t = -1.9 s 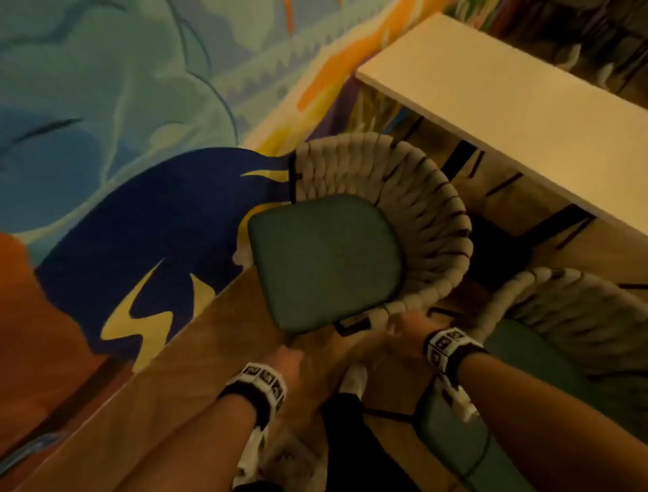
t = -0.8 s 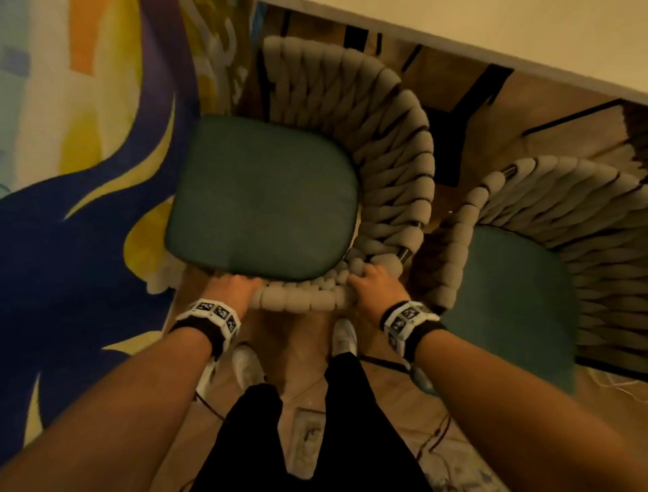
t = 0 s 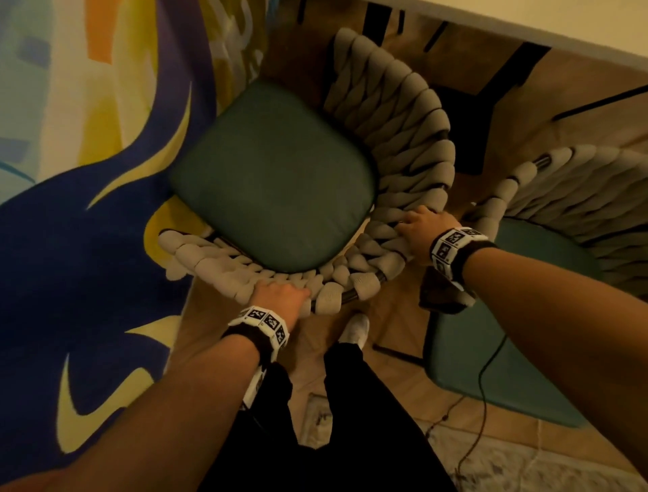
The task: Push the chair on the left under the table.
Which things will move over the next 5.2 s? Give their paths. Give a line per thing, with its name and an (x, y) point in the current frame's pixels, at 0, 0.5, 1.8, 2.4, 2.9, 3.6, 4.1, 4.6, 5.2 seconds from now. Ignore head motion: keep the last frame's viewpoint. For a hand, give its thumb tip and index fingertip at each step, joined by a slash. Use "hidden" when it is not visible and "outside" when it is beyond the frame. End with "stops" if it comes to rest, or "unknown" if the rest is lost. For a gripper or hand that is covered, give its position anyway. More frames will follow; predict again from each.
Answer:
woven chair with green seat: (309, 183) (303, 193) (306, 167) (312, 136) stops
woven chair with green seat: (547, 254) (547, 254) (547, 254) (590, 291) (584, 298) (598, 261) (584, 264) (580, 271) (568, 268)
left hand: (291, 306)/(304, 298) (201, 248)/(209, 237) (209, 236)/(224, 210) (414, 211)/(413, 209) (481, 240)/(503, 228) (528, 306)/(540, 297) (531, 230)/(543, 221) (611, 396)/(604, 361) (544, 294)/(545, 276)
right hand: (408, 254)/(396, 230) (322, 288)/(319, 278) (330, 261)/(344, 239) (453, 281)/(484, 275) (460, 291)/(474, 278) (588, 387)/(592, 362) (541, 332)/(539, 319) outside (642, 405)/(625, 377)

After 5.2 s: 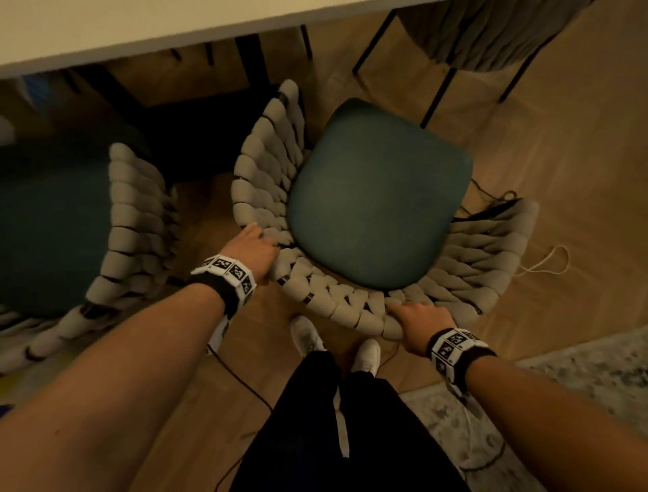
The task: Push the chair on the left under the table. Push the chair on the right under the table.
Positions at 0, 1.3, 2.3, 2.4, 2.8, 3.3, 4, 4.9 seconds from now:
woven chair with green seat: (375, 213) (308, 197) (448, 38) stops
woven chair with green seat: (486, 30) (486, 30) (486, 30) (486, 30) (486, 30) outside outside outside
left hand: (270, 277)/(275, 256) (283, 299)/(261, 283) (439, 206)/(434, 211) (453, 190)/(444, 197) (479, 114)/(465, 119) outside outside outside
right hand: (400, 332)/(387, 310) (407, 250)/(394, 243) (558, 240)/(550, 241) (582, 237)/(576, 238) (614, 172)/(614, 172) outside outside outside

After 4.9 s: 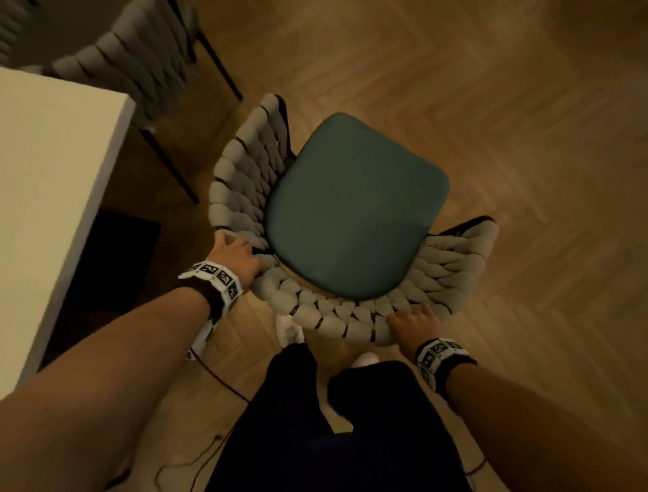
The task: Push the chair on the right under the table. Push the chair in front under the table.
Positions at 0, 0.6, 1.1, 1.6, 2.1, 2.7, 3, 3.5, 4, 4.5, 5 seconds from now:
woven chair with green seat: (344, 223) (312, 253) (263, 308) (234, 313) (223, 297) (221, 295) (221, 295) (122, 40) stops
woven chair with gray seat: (96, 41) (96, 41) (96, 41) (96, 41) (96, 41) (96, 41) (96, 41) (96, 41) (96, 41) outside outside
left hand: (251, 272)/(259, 270) (335, 379)/(318, 358) (371, 376)/(340, 383) (343, 357)/(316, 369) (327, 346)/(301, 360) (323, 346)/(301, 362) (325, 346)/(302, 358) (308, 214)/(301, 221) (259, 100)/(254, 112) (109, 43)/(77, 36) (112, 50)/(93, 67)
right hand: (398, 330)/(391, 324) (429, 265)/(421, 264) (363, 229)/(358, 233) (318, 216)/(302, 225) (320, 207)/(305, 214) (323, 206)/(298, 210) (326, 212)/(302, 213) (356, 138)/(352, 141) (357, 34)/(358, 41) outside (146, 3)/(144, 16)

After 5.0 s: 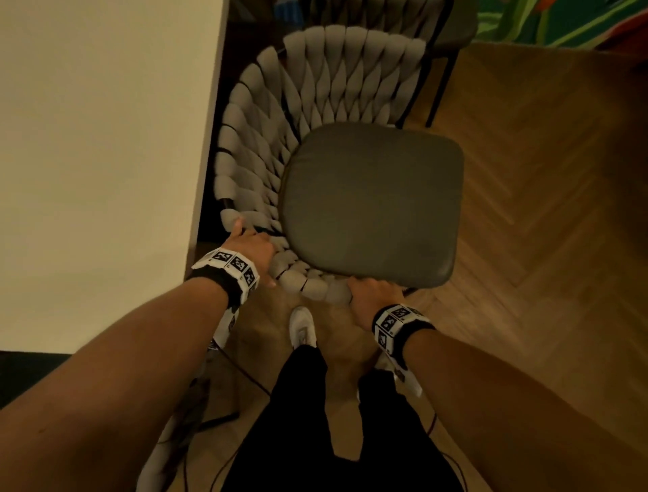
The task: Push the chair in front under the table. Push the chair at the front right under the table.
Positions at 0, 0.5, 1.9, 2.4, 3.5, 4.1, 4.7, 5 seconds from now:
woven chair with gray seat: (344, 188) (436, 220) (436, 205) (405, 210) (384, 149) (386, 148) (392, 67) (392, 67)
woven chair with gray seat: (405, 15) (405, 15) (405, 15) (405, 15) (405, 15) (405, 15) outside outside
left hand: (278, 282)/(270, 252) (453, 358)/(452, 332) (453, 332)/(421, 307) (501, 312)/(454, 309) (484, 199)/(446, 206) (472, 198)/(444, 211) (443, 172)/(442, 175) (439, 78)/(449, 76)
right hand: (355, 298)/(349, 288) (552, 323)/(531, 304) (553, 246)/(528, 241) (512, 175)/(491, 178) (465, 89)/(447, 88) (467, 89)/(449, 92) (417, 2)/outside outside

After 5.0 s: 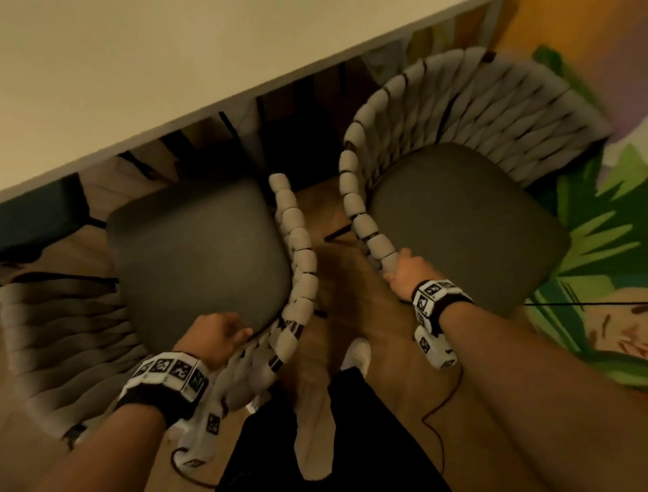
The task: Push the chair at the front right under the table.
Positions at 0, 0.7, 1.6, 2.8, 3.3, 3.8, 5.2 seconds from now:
woven chair with gray seat: (466, 198) (465, 283) (487, 360) (440, 260) (410, 217) (415, 190) (405, 193)
left hand: (251, 329)/(242, 340) (365, 257)/(366, 252) (390, 444)/(409, 428) (409, 386)/(386, 352) (442, 337)/(411, 313) (462, 289)/(433, 273) (389, 248)/(364, 254)
right hand: (387, 274)/(402, 262) (488, 443)/(492, 418) outside (562, 372)/(542, 354) (561, 264)/(538, 256) (572, 207)/(555, 211) (555, 174)/(555, 168)

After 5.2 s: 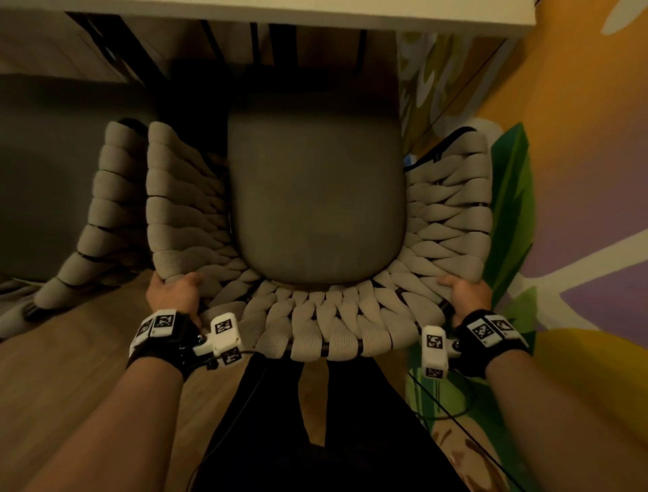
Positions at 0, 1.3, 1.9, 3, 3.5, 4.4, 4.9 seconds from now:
woven chair with gray seat: (61, 203) (61, 203) (61, 203) (61, 203) outside outside (28, 173)
woven chair with gray seat: (318, 213) (348, 143) (350, 142) (312, 136) stops
left hand: (201, 269)/(179, 262) (243, 158)/(226, 148) (239, 149)/(212, 160) outside outside outside outside
right hand: (434, 280)/(448, 271) (462, 173)/(482, 178) (462, 164)/(478, 175) (78, 269)/(110, 264) (81, 243)/(131, 252) (71, 254)/(108, 247) (119, 191)/(156, 185)

